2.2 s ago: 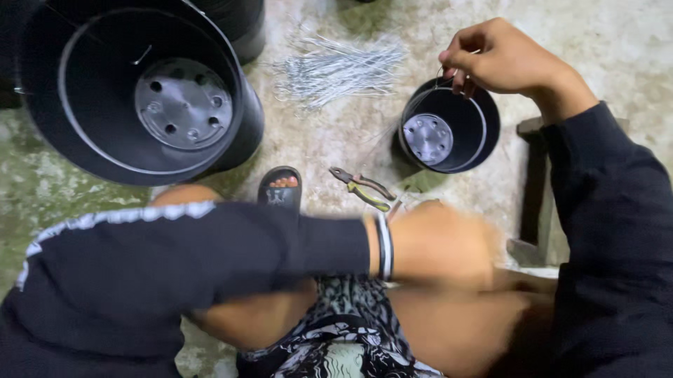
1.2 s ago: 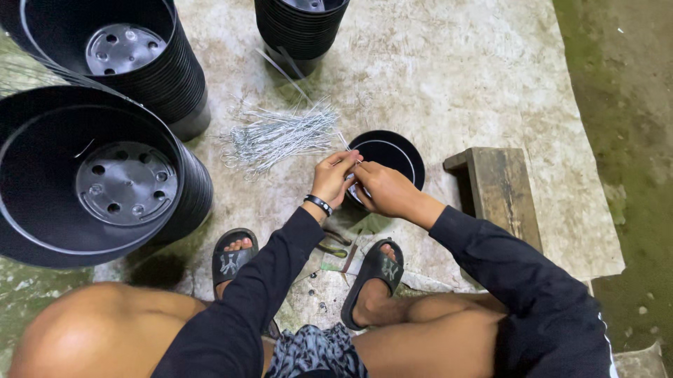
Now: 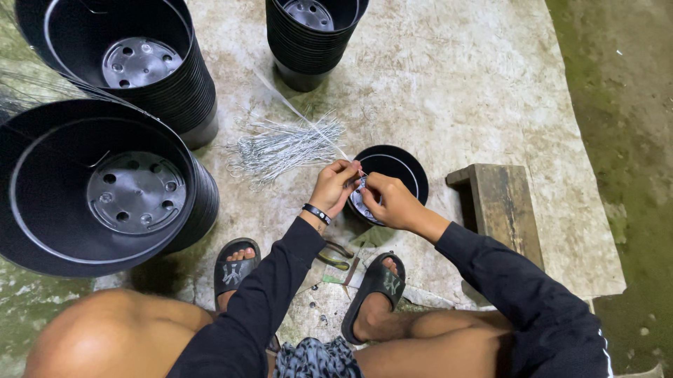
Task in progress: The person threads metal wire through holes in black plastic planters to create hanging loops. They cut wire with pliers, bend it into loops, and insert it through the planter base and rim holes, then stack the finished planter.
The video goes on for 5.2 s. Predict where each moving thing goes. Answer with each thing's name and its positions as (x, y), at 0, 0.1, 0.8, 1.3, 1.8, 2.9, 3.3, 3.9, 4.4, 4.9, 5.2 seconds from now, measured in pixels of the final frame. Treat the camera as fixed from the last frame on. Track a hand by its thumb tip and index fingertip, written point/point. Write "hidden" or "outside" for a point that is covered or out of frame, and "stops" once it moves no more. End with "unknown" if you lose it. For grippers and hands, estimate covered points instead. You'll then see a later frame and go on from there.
pliers with yellow-green handles: (333, 254) (333, 254) (333, 254) (333, 254) (333, 254) (333, 254) (333, 254) (333, 254) (333, 254) (333, 254) (296, 250)
thin metal wire strands: (334, 147) (341, 154) (342, 169) (329, 172) (319, 173) (337, 165) (339, 168) (334, 176) (331, 178) (288, 186) (319, 185)
left hand: (355, 162)/(355, 164) (355, 160)/(353, 165) (340, 152)/(340, 156) (311, 143)/(310, 147) (286, 135)/(284, 138) (284, 123)/(284, 122) (279, 123)/(276, 121) (268, 123)/(267, 121) (267, 125)/(266, 124) (293, 148)/(292, 145) (327, 182)/(325, 182)
right hand: (363, 191)/(370, 193) (364, 189)/(374, 194) (361, 197)/(368, 200) (367, 221)/(371, 215) (382, 208)/(387, 220) (421, 207)/(431, 219) (416, 209)/(427, 220) (409, 213)/(418, 223) (405, 212)/(405, 219) (372, 269)/(372, 266) (319, 272)/(322, 249)

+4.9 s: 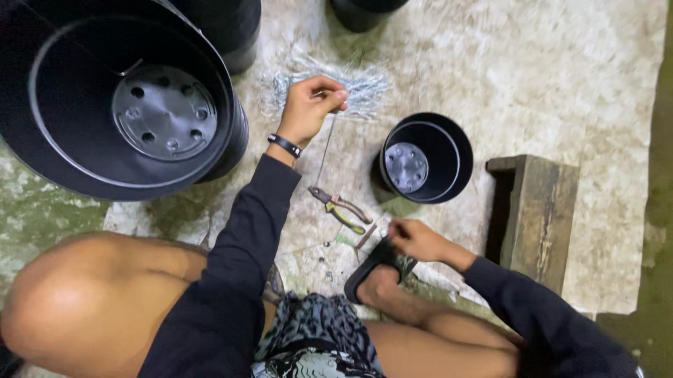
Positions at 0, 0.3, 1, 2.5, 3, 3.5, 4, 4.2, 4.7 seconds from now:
thin metal wire strands: (329, 136) (360, 142) (312, 183) (310, 192) (309, 192) (311, 191) stops
left hand: (343, 95)/(342, 92) (369, 141)/(367, 140) (313, 177)/(317, 181) (316, 184)/(317, 185) (317, 184)/(318, 185) (319, 185)/(320, 185) stops
right hand: (394, 237)/(394, 234) (338, 228)/(346, 206) (325, 204)/(333, 203) (322, 212)/(318, 206) (321, 209)/(319, 203) (320, 210)/(320, 205) stops

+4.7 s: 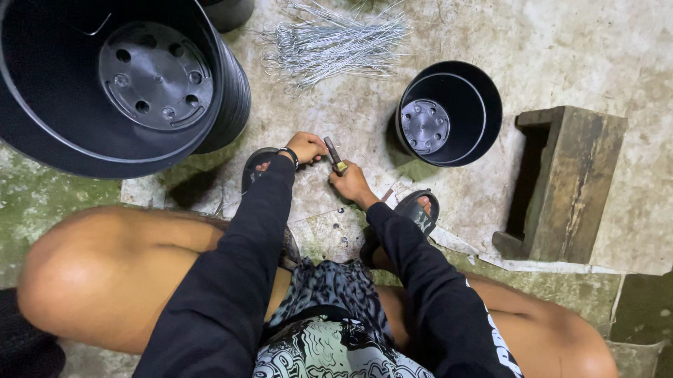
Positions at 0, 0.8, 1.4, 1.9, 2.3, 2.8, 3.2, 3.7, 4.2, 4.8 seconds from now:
pliers with yellow-green handles: (339, 165) (352, 155) (353, 152) (352, 147) (355, 148) (363, 148) (343, 147) (330, 149) (334, 155) (350, 152)
thin metal wire strands: (324, 152) (336, 143) (336, 143) (333, 142) (338, 138) (307, 141) (285, 134) stops
left hand: (331, 149)/(332, 149) (343, 141)/(342, 142) (343, 142)/(341, 143) (342, 140)/(340, 141) (347, 135)/(344, 134) (357, 174)/(354, 152) (357, 167)/(343, 153) (339, 160)/(330, 153) (351, 177)/(336, 170) (372, 189)/(364, 180)
right hand: (328, 173)/(334, 168) (338, 162)/(344, 159) (340, 163)/(345, 160) (339, 157)/(344, 157) (341, 155)/(346, 153) (345, 149)/(347, 152) (327, 144)/(330, 149) (309, 149)/(318, 155) (314, 156)/(322, 162) (335, 151)/(339, 157)

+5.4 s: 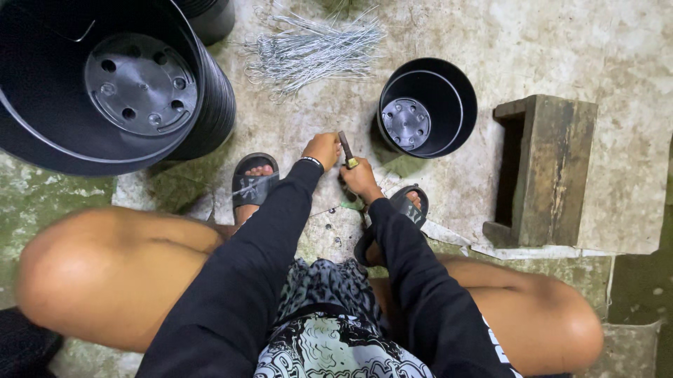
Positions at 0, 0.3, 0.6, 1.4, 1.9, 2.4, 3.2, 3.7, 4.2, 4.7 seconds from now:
pliers with yellow-green handles: (350, 162) (347, 162) (340, 163) (347, 160) (367, 178) stops
thin metal wire strands: (310, 155) (314, 156) (295, 163) (302, 155) (329, 127) (402, 99) (411, 111) (413, 113) (411, 117) (359, 125)
left hand: (342, 145)/(340, 142) (337, 143)/(337, 146) (333, 142)/(333, 146) (328, 144)/(328, 147) (343, 123)/(343, 126) (404, 101)/(402, 105) (406, 113)/(402, 111) (407, 113)/(404, 113) (408, 117)/(405, 116) (410, 142)/(408, 139)
right hand: (338, 165)/(344, 167) (336, 165)/(341, 163) (327, 169)/(331, 171) (338, 165)/(354, 157) (341, 130)/(337, 122) (412, 103)/(416, 103) (434, 112)/(438, 117) (431, 113)/(435, 118) (442, 101)/(430, 114) (428, 133)/(416, 150)

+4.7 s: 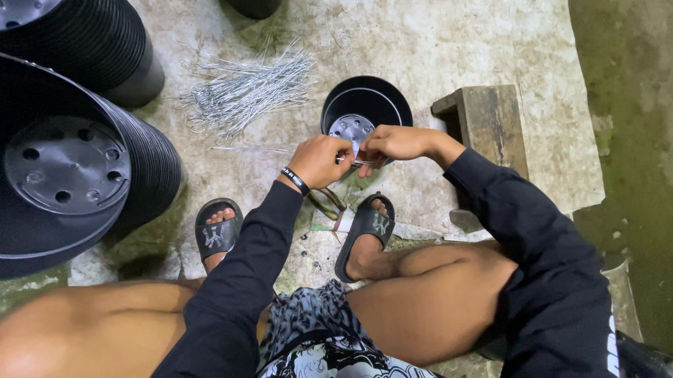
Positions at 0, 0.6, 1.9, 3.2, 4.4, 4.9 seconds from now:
thin metal wire strands: (300, 152) (293, 156) (291, 158) (388, 116) (309, 81) (297, 99)
left hand: (350, 158)/(349, 155) (349, 161)/(345, 159) (348, 157)/(345, 155) (352, 137)/(351, 137) (301, 33)/(293, 18) (289, 72)/(290, 64)
right hand: (366, 147)/(360, 164) (361, 164)/(360, 173) (355, 159)/(363, 170) (431, 103)/(437, 96) (336, 156)/(344, 161) (321, 136)/(324, 127)

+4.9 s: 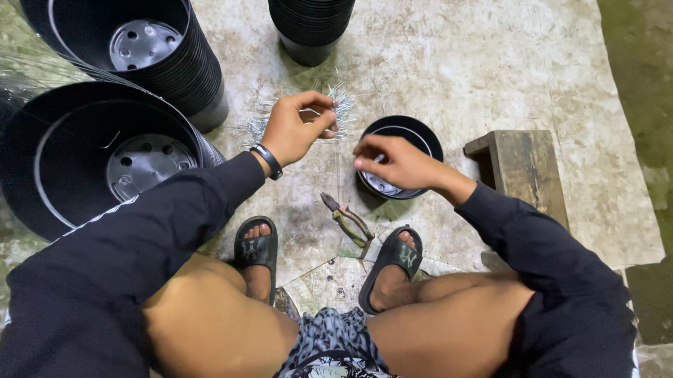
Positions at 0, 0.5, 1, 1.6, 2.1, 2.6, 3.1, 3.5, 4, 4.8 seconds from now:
thin metal wire strands: (338, 136) (351, 140) (362, 131) (369, 144) (358, 137) (357, 143) (352, 142) (357, 151) (355, 160) (356, 161)
left hand: (333, 114)/(335, 108) (350, 129)/(351, 120) (349, 165)/(350, 152) (332, 162)/(335, 156) (358, 149)/(354, 147) (354, 154)/(347, 153) (350, 153)/(343, 154) (351, 152)/(358, 144) (352, 161)/(359, 153) (352, 164)/(349, 161)
right hand: (355, 169)/(359, 162) (351, 154)/(351, 156) (363, 144)/(360, 145) (369, 153)/(367, 157) (360, 161)/(354, 161) (359, 168)/(359, 172) (363, 167)/(363, 172) (361, 166)/(360, 167) (362, 151)/(369, 146) (366, 149)/(364, 148)

